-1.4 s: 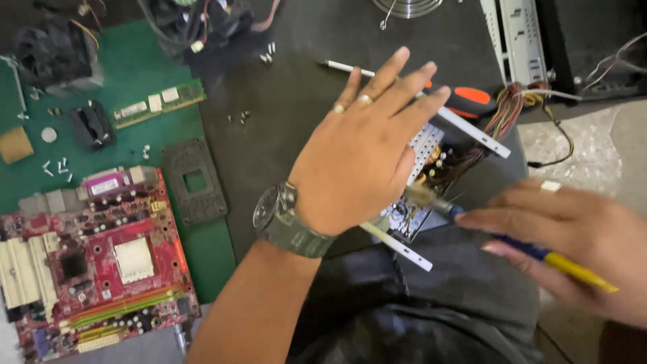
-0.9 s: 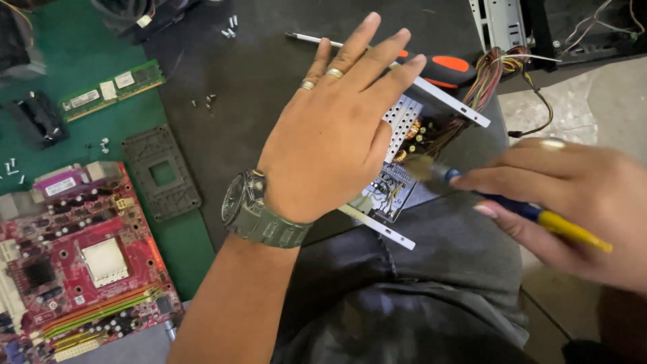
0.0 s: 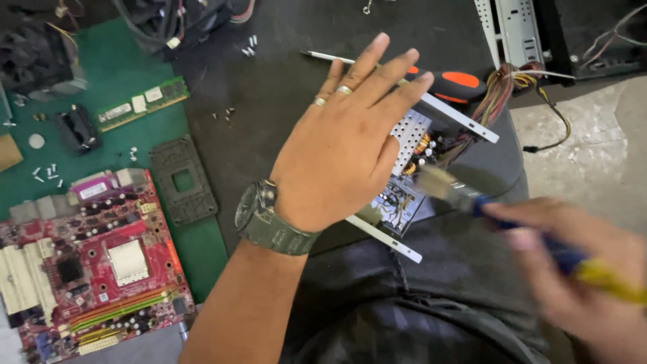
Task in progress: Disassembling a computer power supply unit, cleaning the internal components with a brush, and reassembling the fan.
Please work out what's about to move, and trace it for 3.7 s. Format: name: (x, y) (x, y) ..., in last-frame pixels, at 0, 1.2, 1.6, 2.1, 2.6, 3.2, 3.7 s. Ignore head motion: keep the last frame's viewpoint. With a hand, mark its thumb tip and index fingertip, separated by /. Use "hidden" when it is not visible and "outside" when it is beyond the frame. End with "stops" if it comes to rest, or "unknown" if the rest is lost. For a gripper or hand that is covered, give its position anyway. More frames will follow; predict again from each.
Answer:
blue and yellow paintbrush: (526, 233) (427, 190) (412, 175) (399, 181) (392, 196) (453, 205) (499, 239)
open power supply with circuit board: (406, 162) (336, 192) (321, 147) (316, 134) (324, 119) (341, 134) (386, 143)
left hand: (388, 129)/(428, 80) (326, 96)/outside (250, 108)/outside (239, 114)/outside (237, 100)/outside (249, 101)/outside (385, 147)/(402, 23)
right hand: (515, 232)/(492, 211) (397, 200)/(371, 177) (384, 186)/(363, 170) (372, 194)/(366, 185) (364, 203)/(348, 189) (426, 211)/(406, 205) (479, 247)/(449, 224)

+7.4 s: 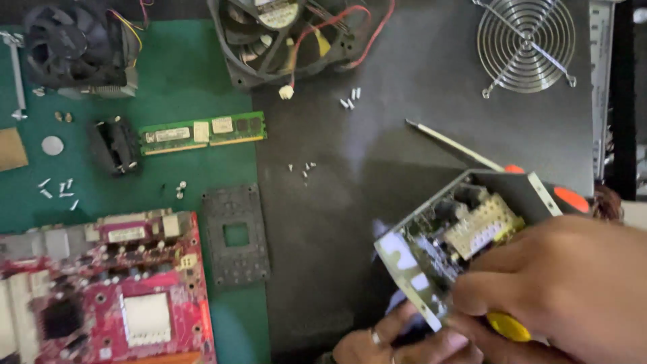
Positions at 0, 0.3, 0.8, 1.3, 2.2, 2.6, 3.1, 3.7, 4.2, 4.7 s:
blue and yellow paintbrush: (500, 322) (551, 344) outside outside outside outside (515, 341) (532, 348) (476, 313) (552, 352)
open power supply with circuit board: hidden (476, 255) (498, 281) (514, 293) (522, 295) (527, 299) (501, 260) (511, 282) (512, 293) (532, 297)
right hand: (438, 304)/(458, 308) (510, 361)/(504, 349) outside outside outside outside/(520, 357) (519, 359)/(476, 309) outside/(551, 347) (524, 353)/(504, 310) outside/(546, 361)

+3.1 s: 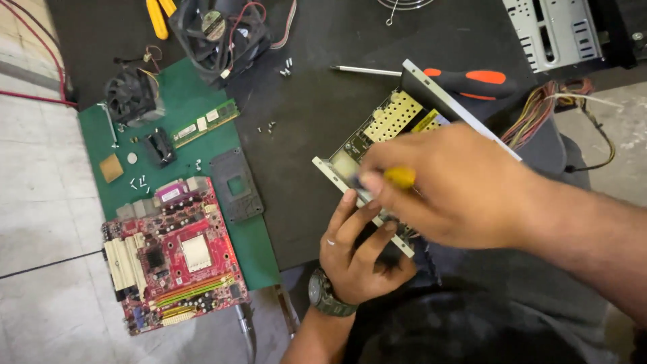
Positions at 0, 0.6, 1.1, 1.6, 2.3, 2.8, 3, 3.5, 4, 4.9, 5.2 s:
blue and yellow paintbrush: (384, 180) (353, 161) (361, 172) (424, 185) (446, 220) (442, 225) (420, 200) (400, 177) (503, 219) (566, 227) (637, 224)
open power supply with circuit board: (394, 136) (388, 144) (388, 151) (407, 150) (411, 153) (411, 153) (412, 151) (399, 145) (406, 157) (404, 157) (403, 153)
left hand: (408, 252)/(391, 221) (403, 250)/(390, 222) (397, 250)/(387, 223) (403, 254)/(391, 222) (411, 255)/(390, 222) (408, 252)/(389, 223) (411, 255)/(390, 223) (406, 251)/(389, 223) (399, 251)/(387, 224) (405, 235)/(383, 216) (396, 237)/(378, 207)
right hand: (369, 182)/(363, 170) (392, 189)/(363, 156) (404, 192)/(376, 162) (450, 220)/(427, 196) (473, 246)/(439, 223) (473, 252)/(440, 228) (442, 230)/(416, 203) (408, 190)/(400, 176) (550, 242)/(505, 217) (608, 288)/(573, 250) outside

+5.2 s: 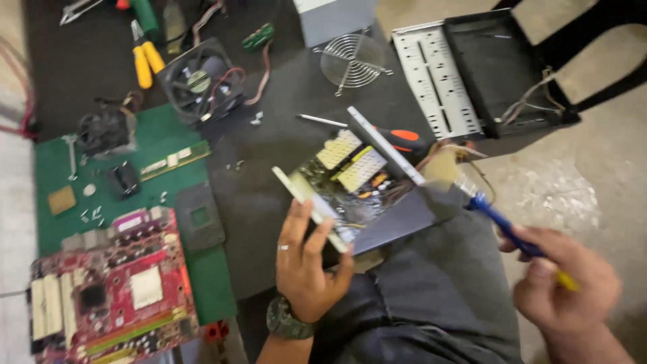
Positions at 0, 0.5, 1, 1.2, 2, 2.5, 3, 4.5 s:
blue and yellow paintbrush: (501, 224) (480, 214) (536, 180) (535, 168) (534, 180) (491, 139) (483, 138) (316, 89)
left hand: (344, 247)/(329, 221) (326, 236)/(312, 214) (327, 235)/(312, 213) (326, 237)/(311, 214) (328, 236)/(313, 212) (333, 236)/(317, 211) (335, 236)/(320, 214) (329, 252)/(316, 215)
right hand: (547, 253)/(521, 229) (539, 221)/(509, 211) (562, 187)/(540, 181) (560, 174)/(535, 172) (582, 167)/(548, 164) (511, 139)/(489, 146) (504, 128)/(497, 131) (411, 116)/(399, 116)

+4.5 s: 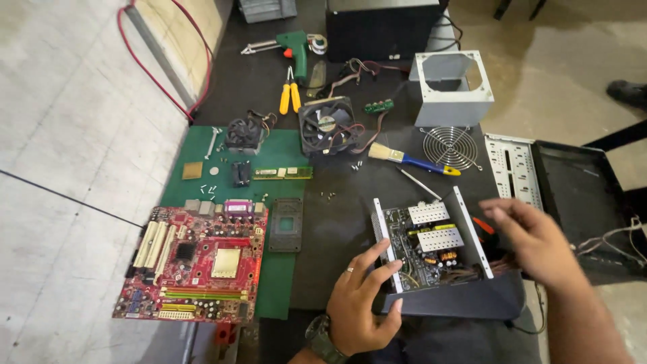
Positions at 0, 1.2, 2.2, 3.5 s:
open power supply with circuit board: (430, 243) (428, 238) (432, 247) (594, 206)
large black cooling fan: (328, 124) (344, 91) (343, 240) (355, 247)
left hand: (400, 297)/(400, 261) (353, 128)/(330, 60) (357, 277)/(327, 217) (368, 285)/(334, 216)
right hand: (495, 212)/(482, 207) (485, 218)/(474, 217) (491, 253)/(490, 244) (642, 214)/outside

